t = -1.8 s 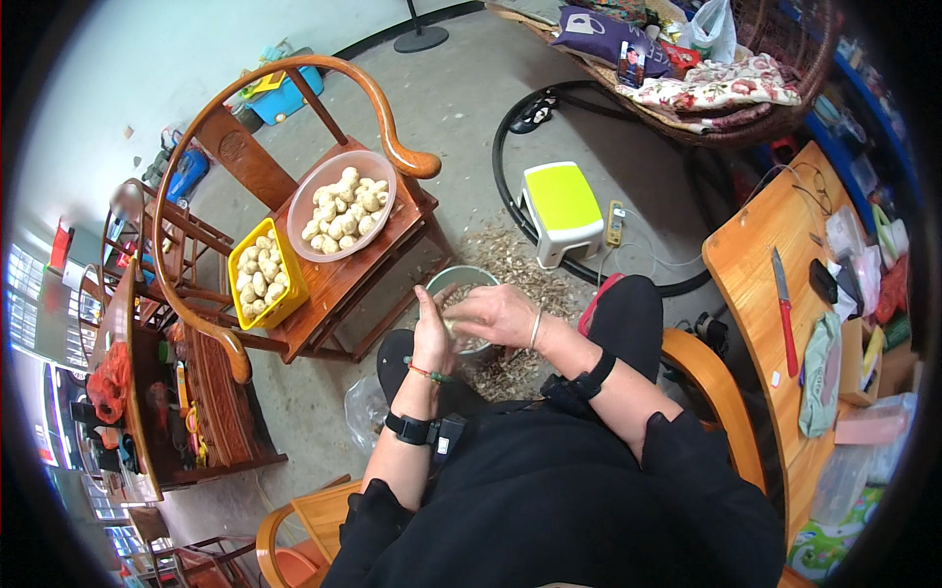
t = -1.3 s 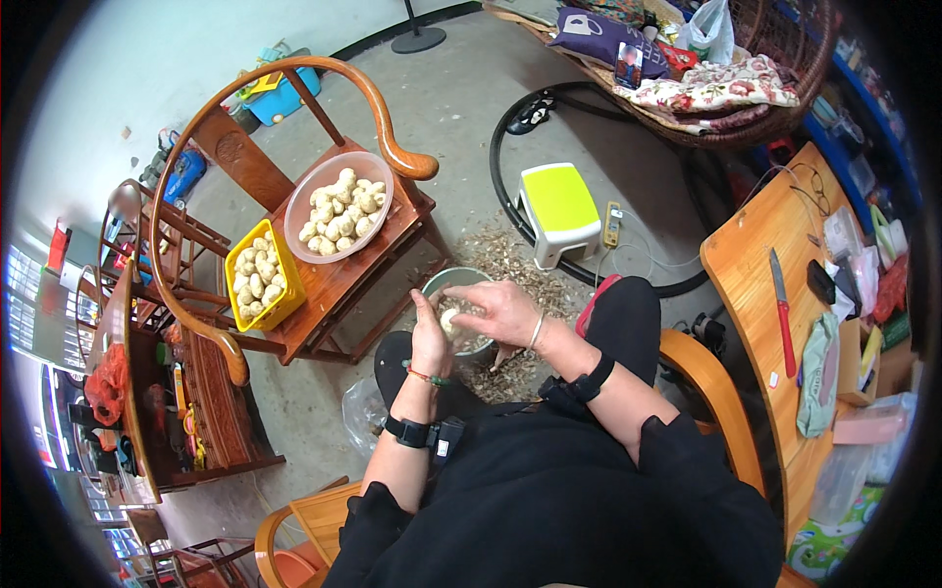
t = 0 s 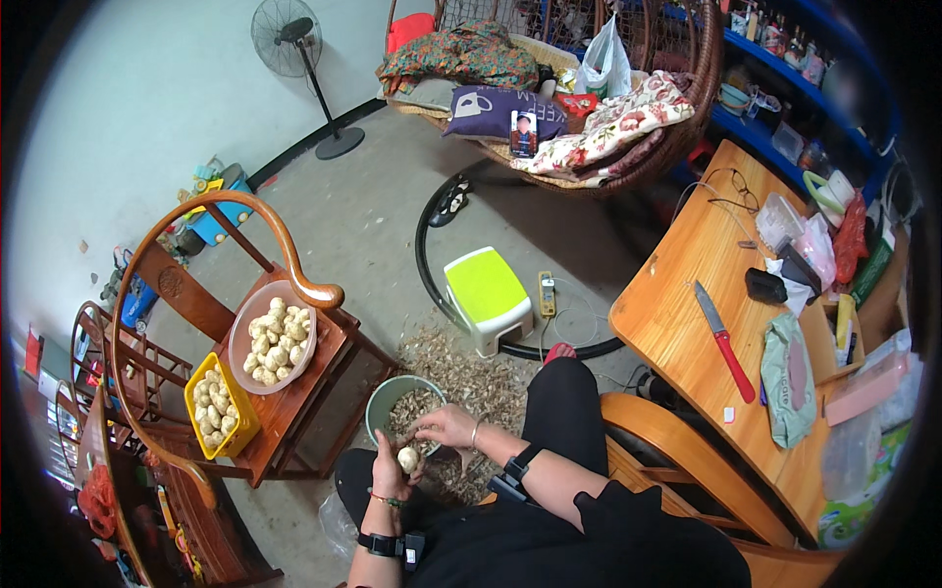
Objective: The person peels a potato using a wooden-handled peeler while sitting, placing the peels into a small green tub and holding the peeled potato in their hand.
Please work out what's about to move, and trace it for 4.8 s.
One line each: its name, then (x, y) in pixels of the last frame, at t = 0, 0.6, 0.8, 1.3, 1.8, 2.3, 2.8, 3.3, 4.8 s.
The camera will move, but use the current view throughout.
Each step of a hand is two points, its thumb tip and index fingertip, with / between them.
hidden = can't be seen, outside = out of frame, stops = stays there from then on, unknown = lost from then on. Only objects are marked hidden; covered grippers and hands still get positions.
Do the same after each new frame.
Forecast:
peeled pale potato: (408, 459) (385, 446) (368, 447) (247, 364) hidden hidden hidden hidden hidden
wooden-handled peeler: (439, 457) (460, 436) (463, 427) (466, 426) (480, 450) (517, 432) (526, 445) (505, 443) (443, 437)
left hand: (374, 427)/(419, 430) (345, 426)/(391, 418) (331, 438)/(367, 429) (215, 376)/(244, 365) (300, 493)/(310, 490) (389, 511)/(387, 512) (422, 502)/(421, 503) (416, 501)/(420, 503) (344, 428)/(368, 417)
right hand: (418, 430)/(415, 424) (426, 407)/(434, 402) (430, 407)/(440, 404) (435, 404)/(443, 400) (440, 408)/(449, 404) (486, 395)/(498, 393) (497, 415)/(506, 412) (477, 421)/(485, 418) (426, 390)/(427, 396)

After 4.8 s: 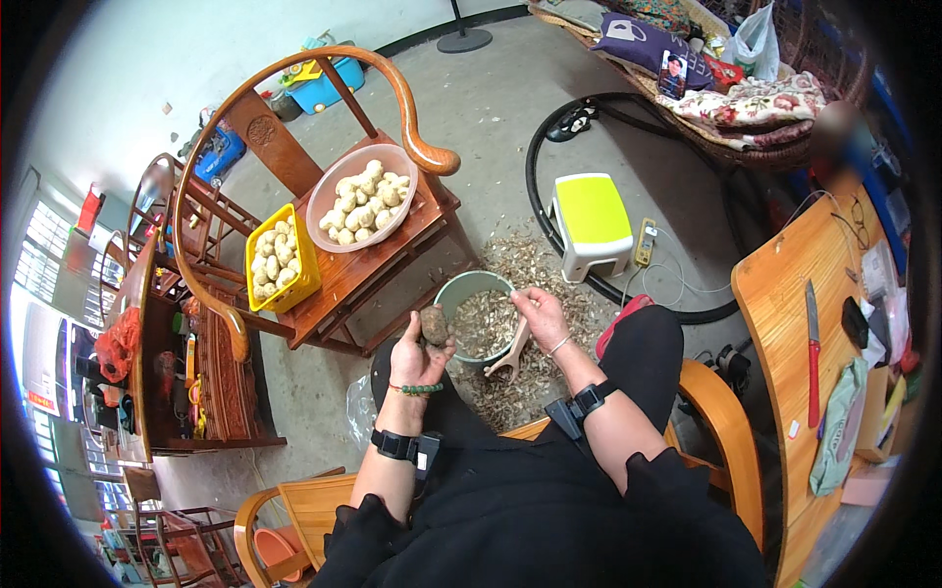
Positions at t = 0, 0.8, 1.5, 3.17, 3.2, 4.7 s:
oval potato: (433, 325) (469, 324) (475, 323) (464, 320) stops
left hand: (413, 311)/(441, 306) (479, 338)/(461, 310) (475, 337)/(465, 308) (466, 330)/(447, 296) (466, 330)/(447, 296) (456, 319)/(458, 304)
right hand: (511, 295)/(509, 302) (484, 327)/(478, 307) (492, 316)/(493, 313) (487, 322)/(488, 310) (487, 323)/(489, 312) (487, 331)/(489, 325)

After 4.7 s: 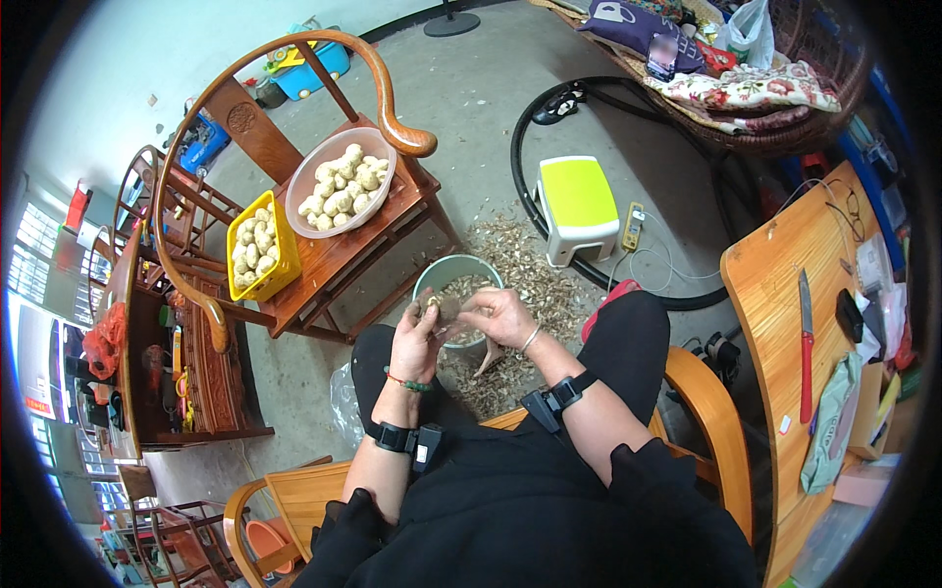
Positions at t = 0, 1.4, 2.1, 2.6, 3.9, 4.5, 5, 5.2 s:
oval potato: (439, 306) (451, 335) (447, 334) (445, 331) (444, 335) (442, 329) stops
wooden-handled peeler: (492, 353) (486, 297) (496, 287) (486, 294) (490, 294) (490, 287) (490, 291) (475, 303)
left hand: (432, 305)/(435, 290) (429, 313)/(454, 314) (427, 316)/(448, 326) (426, 311)/(447, 318) stops
right hand: (464, 318)/(467, 312) (497, 236)/(502, 256) (506, 236)/(507, 251) (503, 241)/(502, 255) (505, 238)/(509, 252) (513, 232)/(516, 248) (513, 233)/(515, 249) (479, 244)/(481, 259)

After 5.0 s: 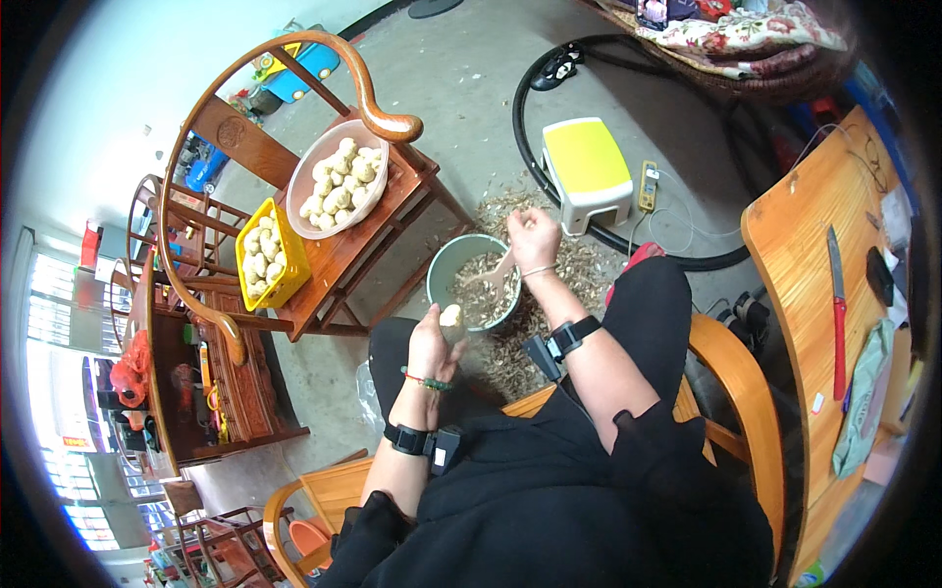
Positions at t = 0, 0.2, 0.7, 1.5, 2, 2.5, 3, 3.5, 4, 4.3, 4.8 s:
wooden-handled peeler: (497, 270) (482, 286) (479, 292) (493, 278) (500, 273) (482, 288) (496, 278) (481, 290) (480, 292) (505, 268) (478, 297)
right hand: (515, 207)/(519, 224) (479, 224)/(483, 239) (477, 229)/(483, 241) (493, 218)/(497, 231) (511, 211)/(515, 225) (500, 217)/(506, 231) (508, 213)/(515, 228) (480, 226)/(485, 241) (478, 227)/(482, 242) (518, 210)/(523, 223) (476, 231)/(483, 245)

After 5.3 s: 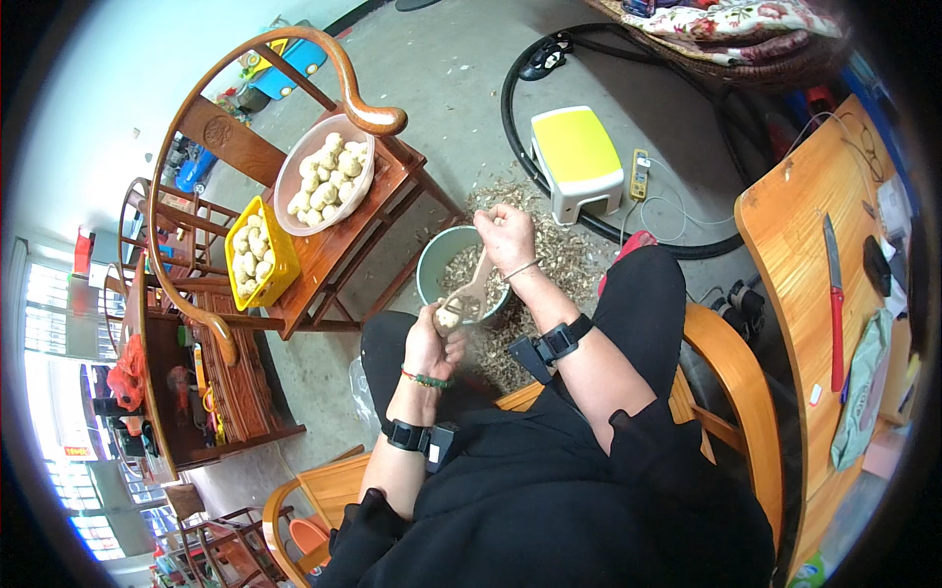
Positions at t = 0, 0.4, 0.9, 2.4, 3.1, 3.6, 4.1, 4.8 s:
wooden-handled peeler: (477, 282) (491, 268) (497, 262) (486, 270) (492, 266) (477, 283) (497, 259) (493, 263)
left hand: (439, 301)/(456, 315) (430, 297)/(451, 314) (429, 297)/(452, 311) (432, 295)/(464, 307) (433, 304)/(457, 305) (433, 300)/(452, 297) (428, 300)/(447, 296) (426, 298)/(450, 306)
right hand: (478, 213)/(483, 227) (495, 205)/(499, 219) (508, 204)/(511, 214) (489, 203)/(494, 220) (502, 200)/(506, 216) (487, 210)/(495, 226) (507, 197)/(514, 212) (499, 201)/(506, 219)

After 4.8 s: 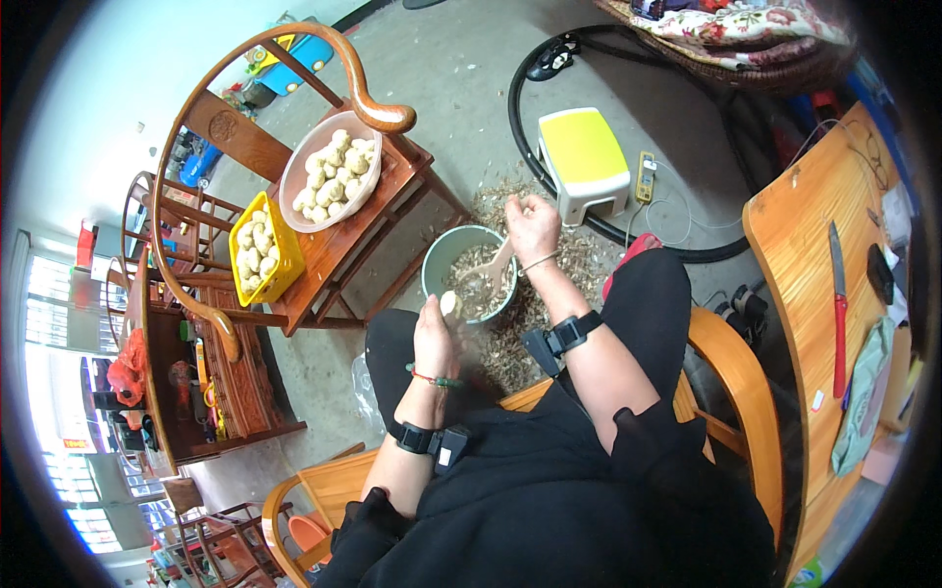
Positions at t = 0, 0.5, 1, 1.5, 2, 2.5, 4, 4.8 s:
wooden-handled peeler: (496, 263) (497, 261) (500, 259) (504, 253) (503, 257) (503, 257) (477, 286) (481, 280)
right hand: (503, 200)/(510, 219) (508, 198)/(512, 212) (508, 198)/(513, 215) (519, 193)/(524, 211) (512, 199)/(516, 213) (518, 196)/(522, 213) (475, 216)/(480, 234) (481, 213)/(488, 229)

